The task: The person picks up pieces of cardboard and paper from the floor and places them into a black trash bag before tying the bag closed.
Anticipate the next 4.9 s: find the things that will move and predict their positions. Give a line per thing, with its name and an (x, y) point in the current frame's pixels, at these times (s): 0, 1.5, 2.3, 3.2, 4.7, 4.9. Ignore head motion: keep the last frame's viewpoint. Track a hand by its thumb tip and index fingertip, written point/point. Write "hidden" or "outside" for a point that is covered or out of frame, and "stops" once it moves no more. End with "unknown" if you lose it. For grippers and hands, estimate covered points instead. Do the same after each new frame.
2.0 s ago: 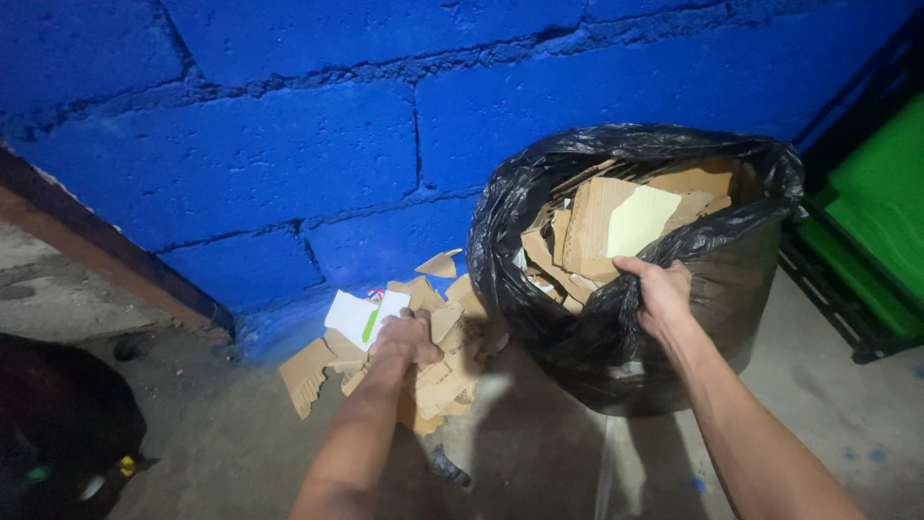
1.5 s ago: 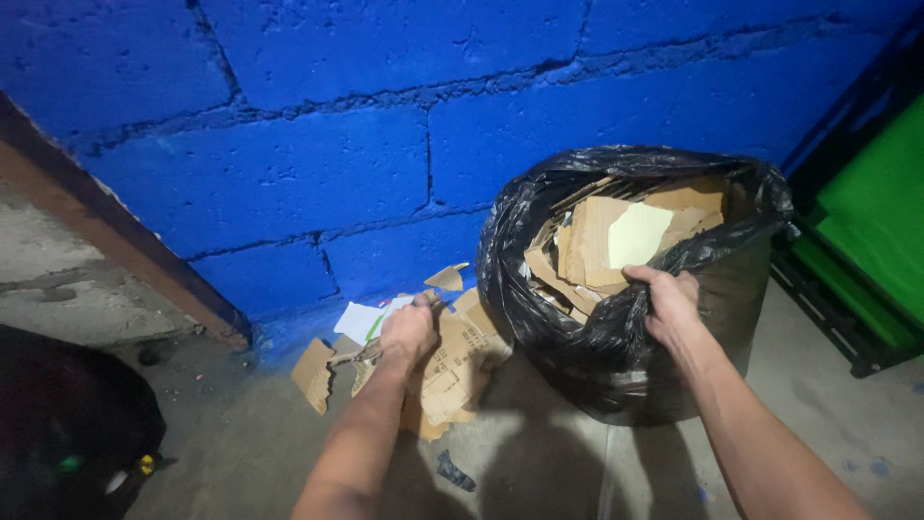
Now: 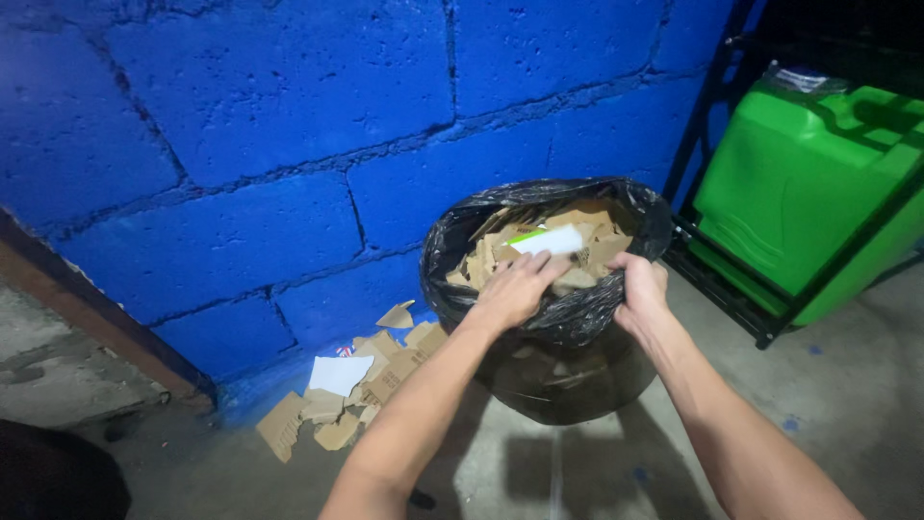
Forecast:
cardboard scraps with white and green paper: (546, 243) (566, 262) (566, 262) (566, 262) (566, 262) hidden
handful of torn brown cardboard: hidden (409, 367) (413, 380) (395, 336) (569, 179) (539, 228)
left hand: (534, 290)/(567, 263) (432, 403)/(409, 350) (434, 419)/(407, 361) (399, 372)/(388, 323) (568, 232)/(584, 160) (561, 271)/(591, 215)
right hand: (613, 260)/(615, 252) (557, 268)/(551, 267) (548, 278)/(550, 280) (563, 267)/(557, 264) (607, 262)/(613, 250) (614, 269)/(620, 252)

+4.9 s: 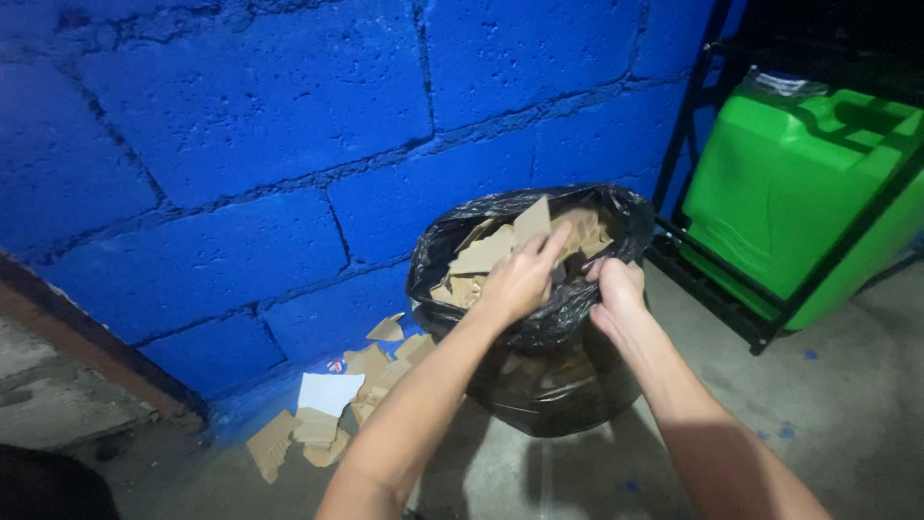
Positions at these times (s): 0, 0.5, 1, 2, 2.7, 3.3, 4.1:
black trash bag: (534, 315) (537, 308) (533, 310) (535, 308) (536, 303) (538, 299) (535, 290)
handful of torn brown cardboard: (517, 235) (505, 252) (514, 255) (507, 272) stops
bunch of printed cardboard pieces: (398, 403) (398, 403) (398, 403) (398, 403) (398, 403) (395, 389) (415, 371)
left hand: (538, 279)/(564, 222) (532, 315)/(547, 271) (491, 326)/(523, 279) (393, 353)/(377, 310) (418, 444)/(401, 376) (405, 429)/(384, 364) (427, 361)/(397, 339)
right hand: (591, 275)/(597, 258) (597, 262)/(596, 258) (572, 259)/(570, 258) (537, 278)/(543, 271) (529, 285)/(545, 274) stops

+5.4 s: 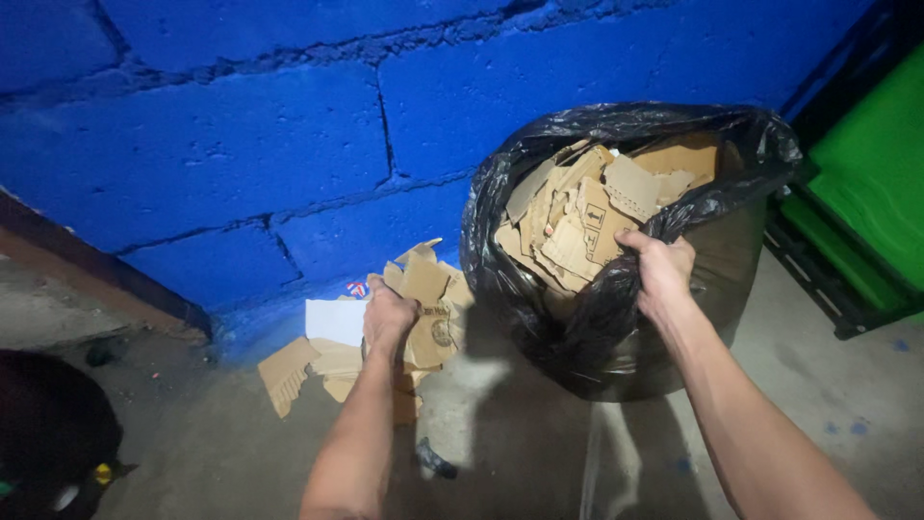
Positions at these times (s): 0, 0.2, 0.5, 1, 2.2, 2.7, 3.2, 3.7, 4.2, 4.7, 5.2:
bunch of printed cardboard pieces: (424, 303) (417, 298) (416, 265) (489, 142) (656, 212) (610, 235) stops
cardboard scraps with white paper sheet: (332, 335) (332, 335) (332, 335) (332, 335) (332, 335) (332, 335) (332, 335) (332, 335) (332, 335) (346, 330) (355, 317)
left hand: (413, 304)/(378, 282) (407, 295)/(369, 275) (401, 259)/(368, 232) (481, 167)/(441, 110) (638, 249)/(601, 193) (595, 204)/(559, 170) (504, 193)/(470, 171) (447, 203)/(414, 183) (387, 268)/(357, 255) (367, 326)/(319, 330) (381, 322)/(313, 324)
right hand: (622, 234)/(634, 223) (626, 233)/(638, 223) (641, 233)/(649, 219) (671, 224)/(679, 211) (719, 219)/(731, 203) (712, 217)/(722, 206) (688, 215)/(696, 201) (649, 221)/(664, 203) (628, 225)/(651, 209) (637, 227)/(643, 217) (642, 222)/(646, 212)

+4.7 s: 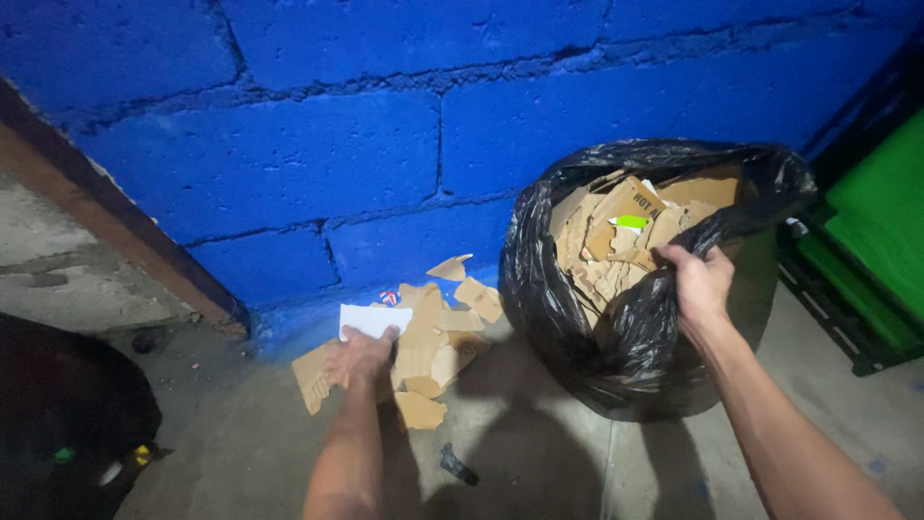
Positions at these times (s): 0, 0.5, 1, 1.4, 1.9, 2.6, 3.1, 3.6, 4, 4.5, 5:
cardboard scraps with white paper sheet: (378, 332) (388, 319) (390, 321) (388, 327) (396, 320) (428, 321) (442, 326) (444, 334) (439, 323) (443, 256) (589, 143)
left hand: (396, 331)/(348, 333) (408, 328)/(342, 326) (389, 327)/(335, 331) (362, 331)/(311, 342) (382, 311)/(329, 306) (428, 335)/(407, 309) (451, 336)/(419, 332) (439, 341)/(428, 341) (427, 331)/(431, 317) (426, 260)/(432, 241) (556, 153)/(554, 127)
right hand: (665, 249)/(670, 240) (669, 244)/(673, 236) (678, 239)/(729, 258) (517, 269)/(532, 270) (464, 342)/(482, 314) (465, 329)/(473, 327) (467, 335)/(475, 327) (467, 339)/(466, 333) (458, 315)/(451, 317) (487, 234)/(495, 215) (699, 200)/(782, 163)

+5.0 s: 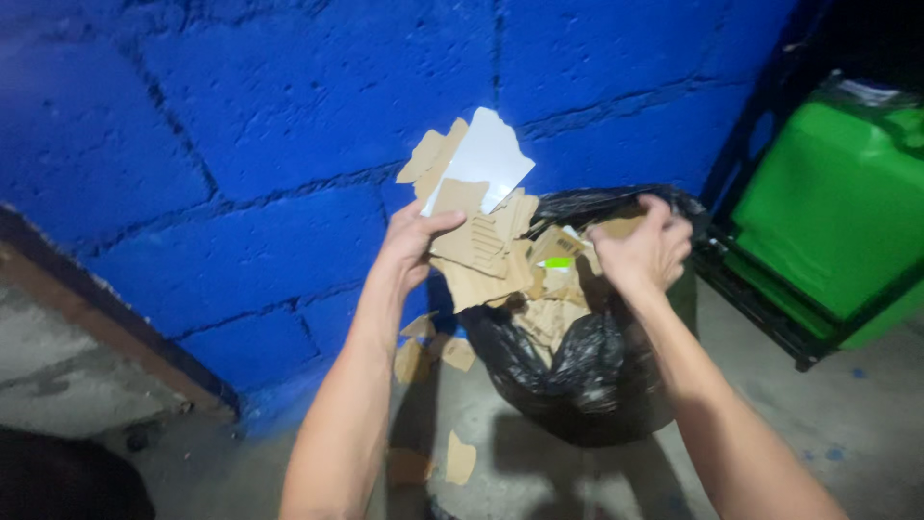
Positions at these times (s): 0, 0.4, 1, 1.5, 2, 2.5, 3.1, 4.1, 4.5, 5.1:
cardboard scraps with white paper sheet: (471, 207) (563, 202) (614, 265) (621, 283) (593, 300) stops
small stack of cardboard scraps: hidden hidden hidden hidden hidden hidden (354, 449) (379, 448) (401, 442) (400, 438)
left hand: (461, 215)/(461, 195) (559, 216)/(546, 190) (604, 303)/(587, 280) (608, 320)/(605, 274) (579, 290)/(562, 269) (490, 273)/(479, 264) (372, 352)/(366, 352) (370, 443)/(382, 435) (384, 455)/(402, 429) (410, 442)/(405, 428)
right hand: (591, 236)/(645, 198) (631, 276)/(687, 244) (667, 279)/(697, 253) (665, 264)/(687, 244) (658, 259)/(682, 229) (613, 257)/(628, 241) (428, 351)/(428, 341) (465, 465)/(456, 443) (451, 446)/(448, 432) (429, 430)/(425, 418)

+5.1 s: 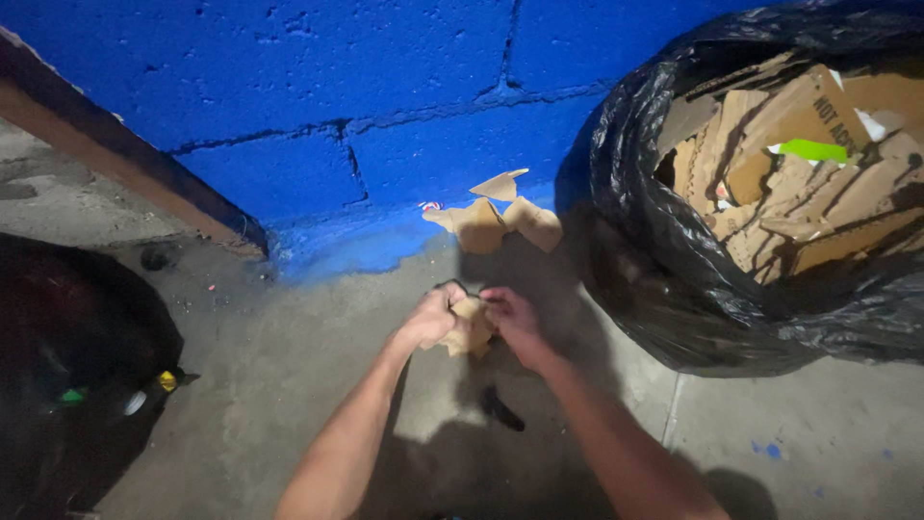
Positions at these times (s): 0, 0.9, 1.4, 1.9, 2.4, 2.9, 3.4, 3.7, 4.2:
black trash bag: (758, 195) (758, 195) (758, 195) (758, 195) (758, 195) (758, 195) (758, 195) (758, 195) (720, 219)
small stack of cardboard scraps: (465, 325) (453, 222) (489, 230) (492, 251) (500, 250) (562, 169) (807, 77) outside outside
left hand: (468, 325)/(462, 307) (447, 219)/(422, 213) (476, 236)/(461, 220) (493, 250)/(476, 236) (492, 238)/(477, 219) (549, 150)/(522, 115) (760, 59)/outside (894, 43)/outside outside/(909, 54)
right hand: (488, 312)/(484, 298) (534, 238)/(553, 206) (523, 240)/(538, 224) (506, 258)/(520, 245) (512, 240)/(526, 223) (572, 159)/(592, 137) (799, 72)/(839, 40) outside outside

